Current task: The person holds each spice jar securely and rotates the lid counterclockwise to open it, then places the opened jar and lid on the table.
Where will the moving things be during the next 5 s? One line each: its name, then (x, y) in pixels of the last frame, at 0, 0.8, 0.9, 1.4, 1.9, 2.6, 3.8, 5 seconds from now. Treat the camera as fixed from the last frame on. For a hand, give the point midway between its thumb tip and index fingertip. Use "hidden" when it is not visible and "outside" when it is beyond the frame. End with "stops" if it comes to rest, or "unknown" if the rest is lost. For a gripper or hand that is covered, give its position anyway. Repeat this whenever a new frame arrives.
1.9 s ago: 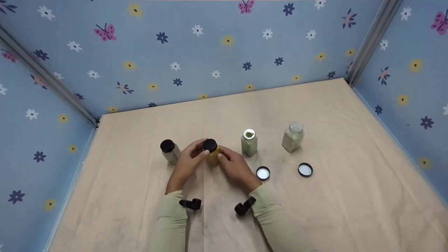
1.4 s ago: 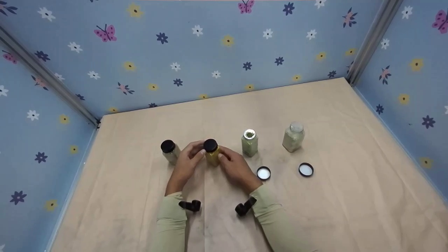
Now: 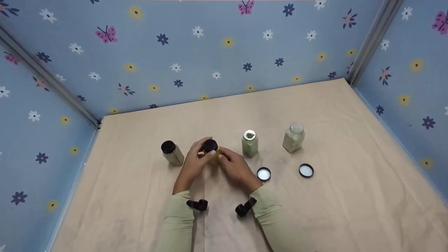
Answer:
black screw lid of the yellow spice jar: (210, 146) (210, 145) (210, 145) (210, 145) (210, 146) (210, 146) (210, 145) (198, 144)
left hand: (209, 141) (201, 144) (201, 144) (202, 143) (205, 141) (206, 142) (205, 141) (195, 140)

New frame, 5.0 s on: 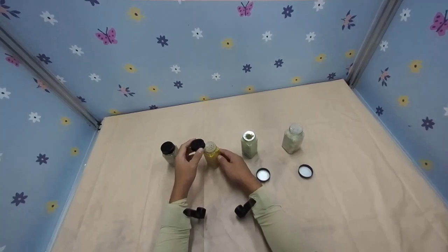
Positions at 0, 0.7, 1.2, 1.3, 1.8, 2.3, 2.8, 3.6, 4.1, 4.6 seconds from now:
black screw lid of the yellow spice jar: (197, 145) (194, 156) (198, 165) (198, 166) (205, 172) (211, 176) (213, 179) stops
left hand: (194, 141) (191, 152) (196, 160) (198, 161) (205, 170) (208, 173) (211, 174) (211, 177) (204, 170) (185, 154)

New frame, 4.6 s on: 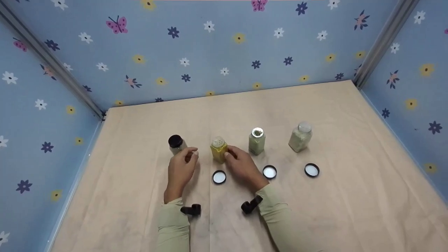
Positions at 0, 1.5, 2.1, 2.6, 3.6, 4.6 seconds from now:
left hand: (193, 148) (172, 149) stops
right hand: (220, 146) (220, 148) (221, 148) (220, 148) (221, 150) (214, 159)

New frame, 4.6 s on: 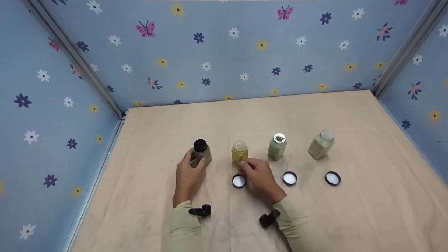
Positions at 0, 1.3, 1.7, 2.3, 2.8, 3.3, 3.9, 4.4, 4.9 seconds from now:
right hand: (235, 163) (206, 142) (198, 138) (196, 141) stops

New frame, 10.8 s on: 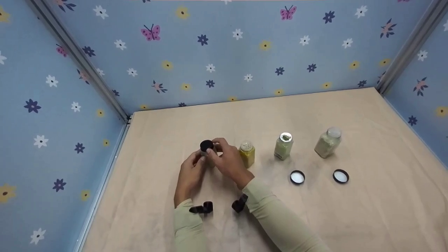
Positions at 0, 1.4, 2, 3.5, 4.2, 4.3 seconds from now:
black screw lid of the brownish spice jar: (206, 146) (206, 144) (207, 143) (219, 151) (221, 155) (221, 156)
right hand: (205, 142) (203, 140) (203, 139) (212, 149) (214, 153) (214, 154)

